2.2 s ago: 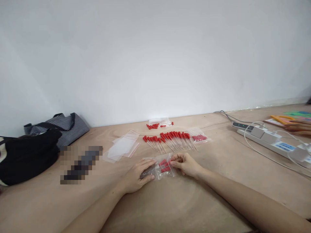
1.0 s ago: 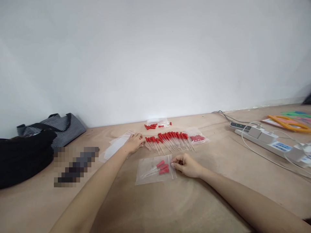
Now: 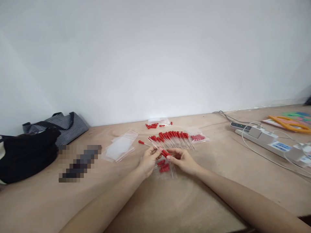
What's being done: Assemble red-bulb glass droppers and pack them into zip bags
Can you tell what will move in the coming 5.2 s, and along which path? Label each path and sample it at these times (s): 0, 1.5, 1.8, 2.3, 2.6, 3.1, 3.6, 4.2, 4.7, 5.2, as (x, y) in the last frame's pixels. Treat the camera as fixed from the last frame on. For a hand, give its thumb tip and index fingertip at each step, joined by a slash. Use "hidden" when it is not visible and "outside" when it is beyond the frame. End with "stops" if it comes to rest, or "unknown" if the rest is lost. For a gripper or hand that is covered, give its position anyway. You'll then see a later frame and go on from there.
red-bulb glass dropper: (160, 151) (186, 147) (187, 153) (175, 164) (169, 168) (161, 171) (158, 175) stops
red-bulb glass dropper: (159, 149) (176, 155) (176, 155) (176, 155) (176, 155) (176, 155) (178, 155) (188, 155) (179, 157) (177, 160)
left hand: (162, 148)/(162, 150) (150, 178)/(153, 164) (150, 178)/(152, 164) (151, 178)/(152, 163) (151, 178)/(153, 163) (151, 178)/(153, 164) (149, 175)/(153, 163) stops
right hand: (167, 157)/(165, 150) (191, 144)/(190, 146) (193, 147)/(192, 150) (182, 162)/(181, 160) (173, 171)/(173, 170) (169, 172)/(170, 171) (178, 157)/(180, 155) (193, 155)/(194, 156) (179, 158)/(183, 160) (178, 161)/(179, 162)

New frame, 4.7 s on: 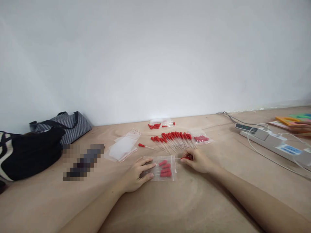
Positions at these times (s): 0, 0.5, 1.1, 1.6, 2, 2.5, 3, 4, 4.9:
clear zip bag: (159, 168) (160, 169) (161, 168) (160, 167) (160, 168) (158, 164) (155, 163) (152, 157) (152, 154)
red-bulb glass dropper: (183, 158) (181, 161) (167, 159) (160, 162) hidden hidden hidden hidden hidden
left hand: (152, 175)/(157, 165) (153, 176)/(157, 163) (153, 175)/(157, 161) (153, 177)/(158, 161) (152, 176)/(157, 162) (148, 164)/(150, 157) (156, 177)/(151, 175) (150, 170)/(151, 167) (145, 167)/(148, 167)
right hand: (183, 160)/(186, 161) (181, 162)/(182, 163) (171, 159)/(172, 154) (167, 158)/(163, 157) (168, 155)/(167, 158) (171, 168)/(167, 162) (164, 174)/(165, 171) (166, 164)/(162, 164) (161, 165)/(161, 165)

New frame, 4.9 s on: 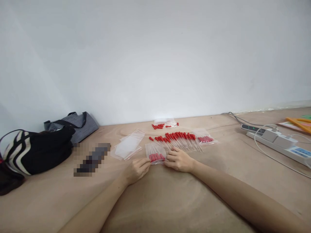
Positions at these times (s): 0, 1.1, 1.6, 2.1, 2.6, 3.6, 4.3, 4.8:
left hand: (149, 165)/(152, 166) (150, 165)/(153, 165) (148, 164)/(150, 165) (147, 164)/(149, 164) (155, 163)/(158, 163) (148, 161)/(151, 161) (150, 163)/(154, 162) (142, 155)/(144, 149)
right hand: (165, 164)/(165, 164) (165, 160)/(163, 158) (167, 158)/(169, 161) (167, 159)/(169, 162) (163, 161)/(165, 164) (164, 160)/(164, 163) (157, 160)/(158, 163) (168, 156)/(167, 158)

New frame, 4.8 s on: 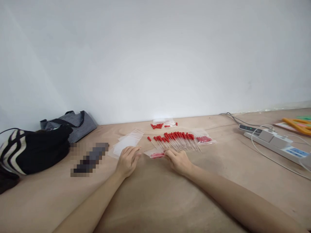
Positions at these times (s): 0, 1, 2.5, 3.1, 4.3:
clear zip bag: (155, 153) (202, 136) stops
clear zip bag: (125, 147) (125, 145) (132, 143) (159, 164) (156, 166)
red-bulb glass dropper: (152, 142) (152, 142) (159, 148) (185, 160) (183, 151)
left hand: (140, 154)/(142, 149) (132, 152)/(133, 154) (136, 154)/(142, 146) (160, 173)/(160, 158) (166, 174)/(163, 158)
right hand: (166, 155)/(165, 157) (215, 140)/(211, 140) (171, 152)/(171, 152) (185, 160)/(189, 158) (184, 146)/(188, 143)

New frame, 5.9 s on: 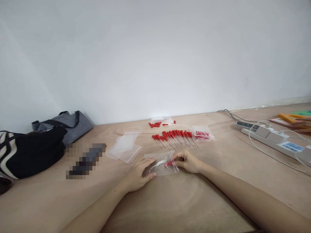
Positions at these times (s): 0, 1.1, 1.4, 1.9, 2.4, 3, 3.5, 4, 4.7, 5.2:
red-bulb glass dropper: hidden (164, 136) (180, 138) (184, 151) (169, 160) (163, 166) (163, 166) (163, 166) (163, 166) hidden
red-bulb glass dropper: hidden hidden hidden hidden hidden hidden (167, 142) (177, 141) (184, 150) (169, 158)
right hand: (171, 165)/(169, 166) (161, 140)/(162, 140) (177, 142)/(180, 129) (183, 147)/(187, 147) (171, 160)/(173, 158) (168, 162)/(169, 164) (166, 144)/(167, 142) (176, 143)/(175, 138) (184, 145)/(187, 147) (169, 158)/(173, 157)

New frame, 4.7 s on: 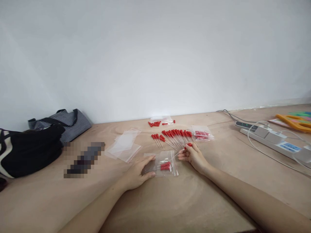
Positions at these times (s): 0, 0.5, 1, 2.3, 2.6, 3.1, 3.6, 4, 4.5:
red-bulb glass dropper: (183, 150) (169, 158) (161, 162) (160, 163) (160, 163) (160, 163) hidden hidden hidden
red-bulb glass dropper: hidden hidden hidden (172, 138) (187, 147) (182, 149) (173, 154) (165, 157) (161, 161)
left hand: (154, 173)/(157, 156) (154, 173)/(156, 156) (154, 173)/(156, 155) (154, 174)/(158, 162) (155, 175)/(158, 163) (155, 174)/(156, 153) (155, 174)/(156, 153) stops
right hand: (183, 144)/(187, 147) (169, 157)/(172, 157) (165, 159)/(168, 165) (169, 140)/(170, 139) (183, 147)/(186, 134) (182, 144)/(186, 145) (173, 149)/(177, 152) (164, 155)/(168, 157) (166, 159)/(167, 162)

